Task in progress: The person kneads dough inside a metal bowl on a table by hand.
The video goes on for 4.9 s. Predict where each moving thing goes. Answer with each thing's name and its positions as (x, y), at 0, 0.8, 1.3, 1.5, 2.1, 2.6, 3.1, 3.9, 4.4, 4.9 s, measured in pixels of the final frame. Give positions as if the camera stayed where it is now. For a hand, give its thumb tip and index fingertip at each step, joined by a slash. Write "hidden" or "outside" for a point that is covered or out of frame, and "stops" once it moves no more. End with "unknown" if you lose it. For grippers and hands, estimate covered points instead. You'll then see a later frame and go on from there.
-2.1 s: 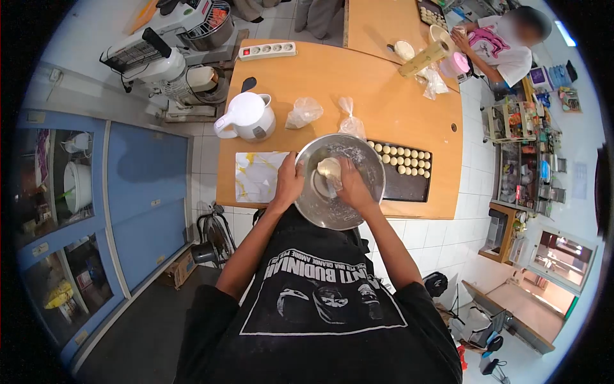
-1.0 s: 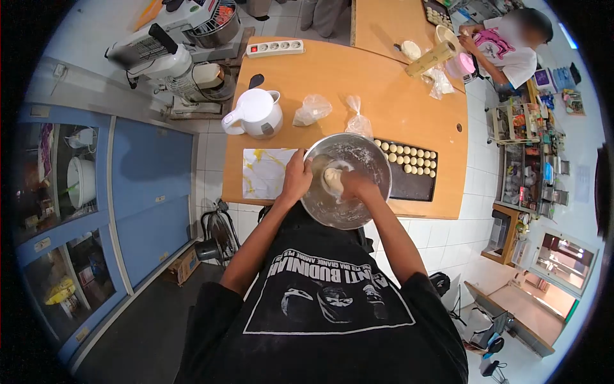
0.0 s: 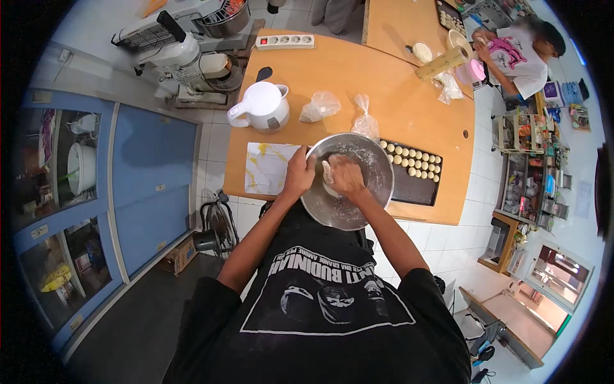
lump of pale dough: (332, 177) (324, 172) (328, 193) (336, 187) (335, 188) (336, 187) (345, 203) (327, 193) (332, 193) (337, 201)
right hand: (324, 173)/(330, 168) (318, 168)/(325, 164) (323, 199)/(329, 180) (329, 195)/(337, 178) (328, 166)/(335, 173) (338, 156)/(340, 163) (337, 195)/(343, 186) (322, 186)/(328, 185) (326, 175)/(333, 177) (330, 189)/(334, 186)

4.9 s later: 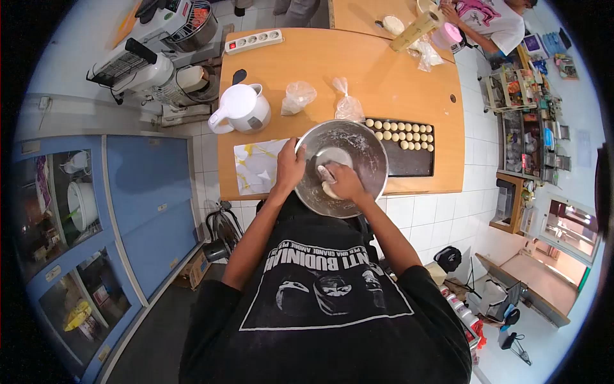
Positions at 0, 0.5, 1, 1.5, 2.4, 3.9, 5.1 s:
lump of pale dough: (331, 187) (325, 182) (323, 174) (329, 164) (327, 179) (322, 170) (318, 162)
right hand: (322, 176)/(326, 172) (311, 180)/(321, 178) (309, 162)/(318, 171) (337, 139)/(332, 153) (318, 172)/(325, 177) (329, 162)/(336, 155) (313, 153)/(316, 159)

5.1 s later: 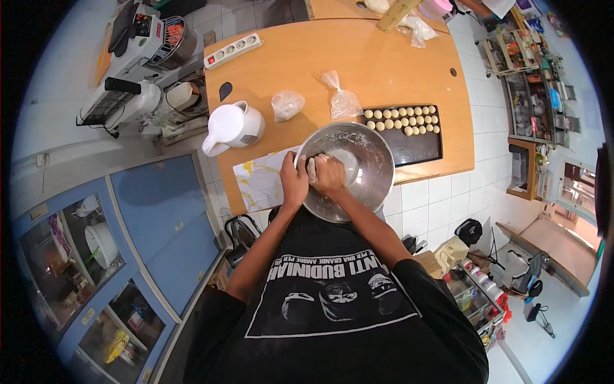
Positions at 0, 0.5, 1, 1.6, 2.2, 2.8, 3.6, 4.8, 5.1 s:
lump of pale dough: (319, 169) (334, 170) (349, 178) (322, 189) (342, 159) (332, 174) (322, 166) stops
right hand: (311, 162)/(316, 167) (337, 158)/(340, 154) (354, 180)/(358, 161) (320, 197)/(329, 175) (340, 171)/(348, 145) (329, 188)/(336, 161) (314, 171)/(326, 161) (326, 177)/(334, 157) (320, 169)/(328, 155)

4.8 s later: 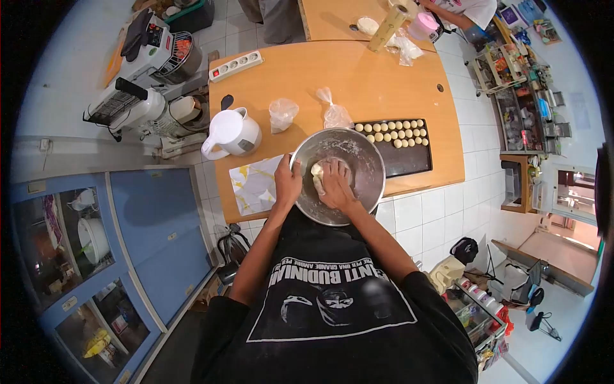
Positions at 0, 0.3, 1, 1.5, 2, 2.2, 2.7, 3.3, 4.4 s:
lump of pale dough: (319, 176) (317, 172) (315, 169) (317, 175) (318, 195) (321, 196) (321, 179) (315, 171) (330, 174)
right hand: (317, 181)/(325, 162) (312, 173)/(320, 159) (310, 166)/(316, 166) (314, 169)/(320, 158) (318, 200)/(320, 181) (322, 206)/(319, 183) (317, 183)/(321, 168) (310, 167)/(316, 169) (328, 180)/(333, 163)

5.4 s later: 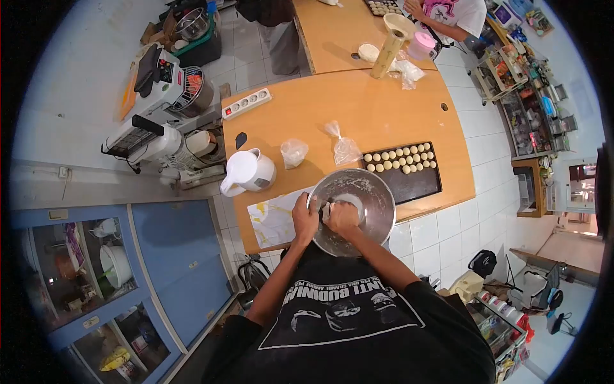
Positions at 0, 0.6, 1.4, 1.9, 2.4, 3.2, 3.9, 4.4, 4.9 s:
lump of pale dough: (331, 212) (337, 223) (332, 216) (335, 218) (340, 223) (342, 206) (338, 196) (341, 219) (333, 220)
right hand: (326, 206)/(333, 212) (335, 227)/(338, 212) (326, 207)/(332, 208) (325, 200)/(328, 197) (340, 234)/(339, 215) (337, 205)/(342, 195) (339, 189)/(342, 188) (339, 215)/(343, 202) (328, 223)/(331, 216)

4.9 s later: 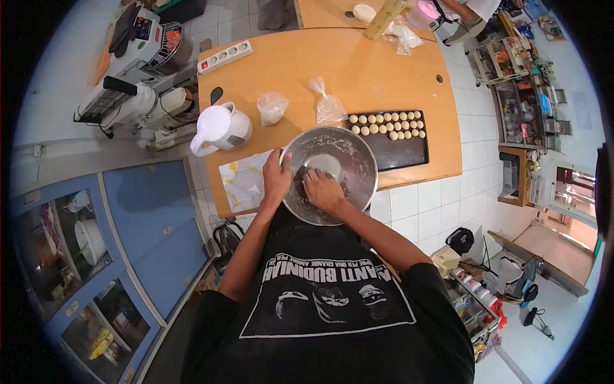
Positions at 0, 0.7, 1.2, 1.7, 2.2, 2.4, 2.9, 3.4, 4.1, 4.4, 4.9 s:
lump of pale dough: (312, 183) (316, 178) (321, 190) (314, 180) (314, 174) (316, 183) (307, 178) (305, 168) (317, 191) (308, 182) (303, 178)
right hand: (306, 187)/(309, 180) (311, 163)/(315, 163) (311, 195)/(317, 186) (306, 174)/(314, 177) (317, 165)/(318, 161) (324, 175)/(327, 169) (298, 178)/(307, 176) (297, 157)/(305, 165) (310, 179)/(314, 176) (300, 181)/(305, 180) (294, 175)/(300, 174)

